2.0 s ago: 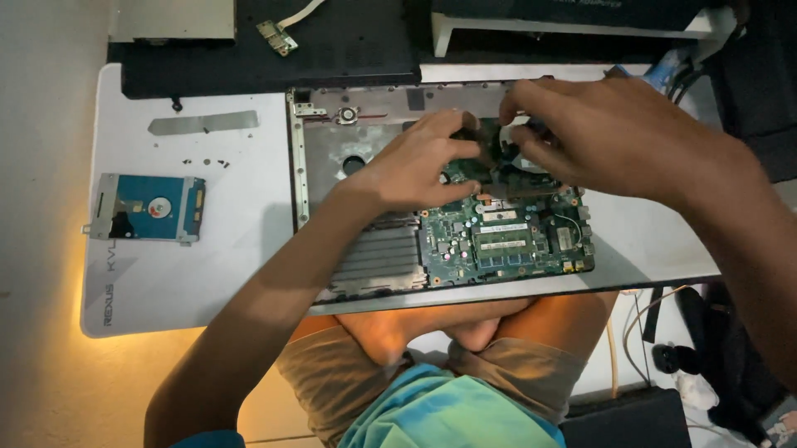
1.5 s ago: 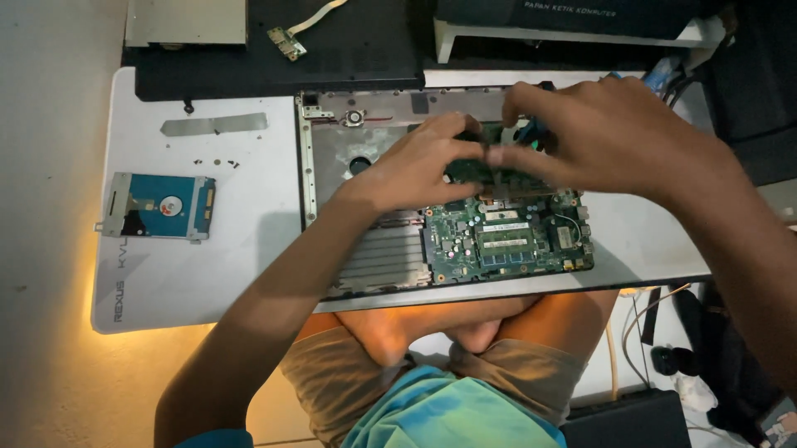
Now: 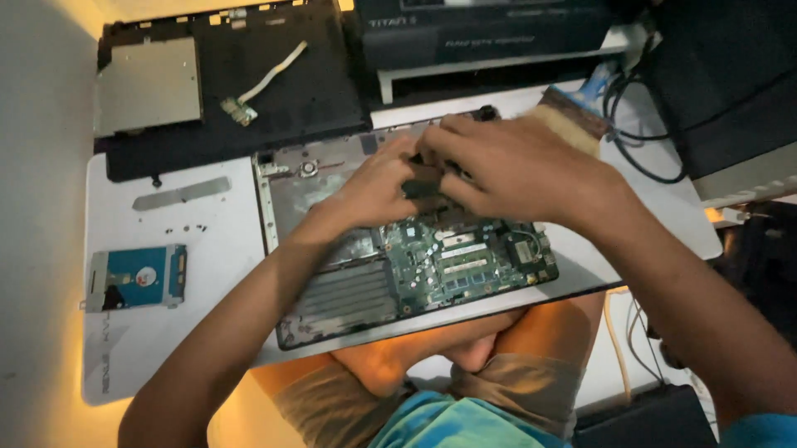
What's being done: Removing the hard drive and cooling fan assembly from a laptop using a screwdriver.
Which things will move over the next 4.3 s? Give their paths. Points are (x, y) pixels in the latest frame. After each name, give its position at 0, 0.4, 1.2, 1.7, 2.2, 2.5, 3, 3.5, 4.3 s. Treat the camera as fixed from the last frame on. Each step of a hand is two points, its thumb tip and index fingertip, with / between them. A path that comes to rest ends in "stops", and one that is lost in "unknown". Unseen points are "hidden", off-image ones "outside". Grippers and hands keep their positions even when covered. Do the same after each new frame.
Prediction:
blue and black screwdriver: hidden hidden hidden (462, 160) (528, 179) (529, 185) (516, 177) (509, 169) hidden
right hand: (454, 174)/(444, 158) (440, 180)/(453, 161) (449, 162)/(456, 136) (441, 168)/(463, 149) (520, 199)/(508, 171) (516, 195)/(511, 177) (508, 187)/(500, 169) (497, 176)/(493, 164) (501, 202)/(545, 202)

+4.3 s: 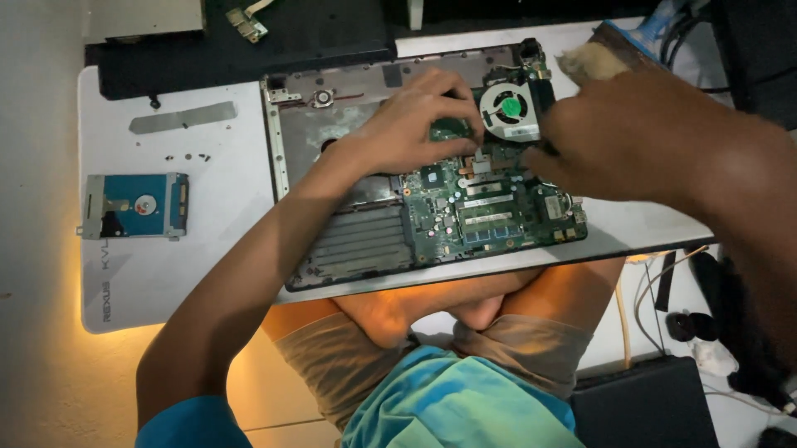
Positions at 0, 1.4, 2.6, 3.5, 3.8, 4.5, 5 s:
blue and black screwdriver: hidden (537, 137) hidden (539, 140) (510, 142) stops
right hand: (546, 155)/(596, 158) (555, 161)/(526, 116) (529, 134)/(551, 118) (540, 172)/(513, 147) (506, 173)/(488, 150) (508, 173)/(493, 151) (507, 169)/(486, 145)

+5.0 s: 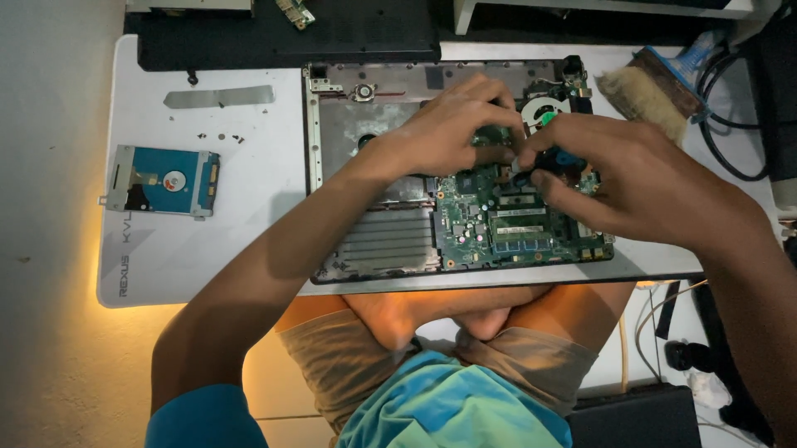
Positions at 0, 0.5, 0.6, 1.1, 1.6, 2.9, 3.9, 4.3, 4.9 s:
blue and black screwdriver: (562, 162) (553, 155) (550, 156) (536, 161) (522, 166) (532, 152) (533, 153) (539, 151) (652, 85)
left hand: (510, 160)/(514, 146) (506, 153)/(508, 147) (508, 160)/(511, 143) (503, 160)/(519, 137) (502, 151)/(507, 144) (511, 162)/(494, 144) (501, 152)/(502, 144) (502, 159)/(504, 157) (504, 164)/(514, 168)
right hand: (554, 185)/(536, 159) (528, 161)/(576, 169) (524, 161)/(572, 170) (555, 179)/(492, 153) (529, 192)/(513, 146) (543, 167)/(524, 142) (527, 166)/(511, 143) (525, 165)/(523, 142) (667, 54)/(660, 64)

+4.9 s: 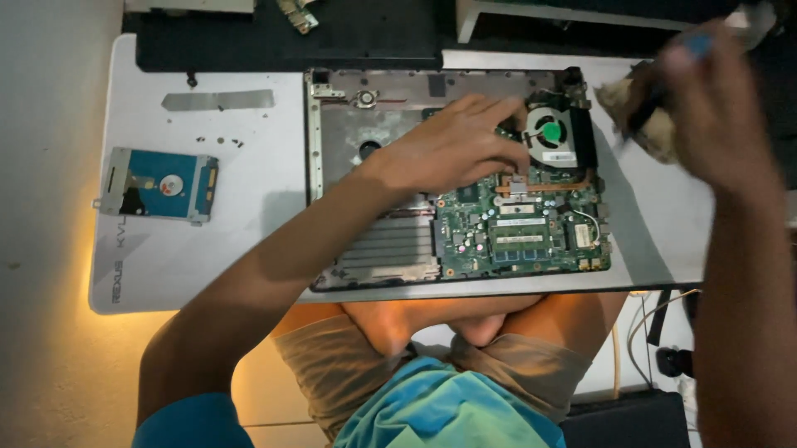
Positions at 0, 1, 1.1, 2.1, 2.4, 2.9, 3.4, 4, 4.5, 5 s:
blue and black screwdriver: (660, 90) (587, 122) (583, 125) (624, 123) (608, 134) (599, 139) (615, 77) (579, 104) (634, 82) (663, 234)
cooling fan assembly with copper heat pipe: (553, 138) (571, 136) (570, 136) (601, 115) (592, 126) (589, 130) (621, 81) (604, 49) (627, 93) (595, 142)
left hand: (507, 169)/(517, 173) (473, 138)/(490, 107) (473, 137)/(490, 108) (472, 136)/(486, 108) (473, 136)/(486, 108) (474, 136)/(487, 108) (526, 137)/(521, 104) (530, 154)/(525, 97) (538, 188)/(534, 107) (522, 192)/(530, 109)
right hand: (677, 58)/(669, 68) (562, 205)/(572, 109) (561, 203)/(573, 115) (579, 179)/(590, 111) (569, 186)/(581, 122) (564, 199)/(574, 127) (596, 102)/(584, 74) (574, 117)/(553, 95) (617, 104)/(596, 73) (644, 249)/(620, 226)

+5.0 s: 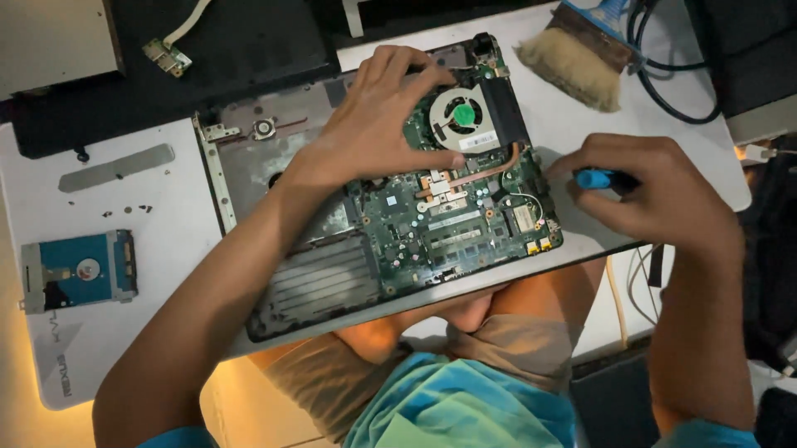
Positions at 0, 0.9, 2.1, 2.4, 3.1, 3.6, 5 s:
blue and black screwdriver: (604, 180) (551, 161) (573, 223) (562, 223) (556, 247) (582, 247) (609, 176)
left hand: (459, 166)/(449, 78) (447, 170)/(471, 117) (443, 162)/(453, 135) (449, 162)/(459, 134) (449, 165)/(462, 137) (445, 168)/(459, 136) (452, 161)/(461, 136)
right hand: (589, 200)/(561, 180) (531, 170)/(517, 152) (557, 232)/(533, 210) (560, 225)/(537, 208) (558, 208)/(540, 210) (580, 243)/(565, 206) (584, 191)/(568, 174)

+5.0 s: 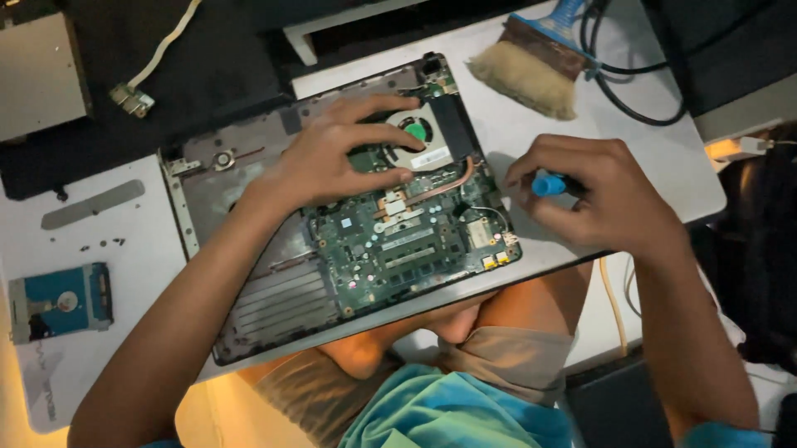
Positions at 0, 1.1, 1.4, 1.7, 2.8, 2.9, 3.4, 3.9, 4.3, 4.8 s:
blue and black screwdriver: (557, 185) (498, 194) (513, 192) (506, 179) (464, 170) (481, 164) (497, 171) (472, 174) (499, 200) (476, 204)
thin antenna wire: (489, 212) (477, 184) (479, 178) (470, 176) (437, 166) (441, 150) (452, 156) (437, 164) hidden hidden
left hand: (404, 178)/(412, 152) (406, 174)/(427, 135) (407, 176)/(426, 140) (409, 175)/(428, 141) (412, 194)/(423, 147) (410, 190)/(421, 147) (415, 194)/(429, 150) (414, 194)/(425, 150) (411, 224)/(425, 147) (415, 227)/(425, 152)
right hand: (534, 201)/(516, 185) (475, 185)/(474, 180) (481, 187)/(479, 176) (464, 173)/(465, 145) (455, 182)/(424, 158) (474, 181)/(440, 145) (471, 172)/(468, 156) (442, 169)/(439, 157) (509, 207)/(466, 157) (456, 214)/(450, 182)

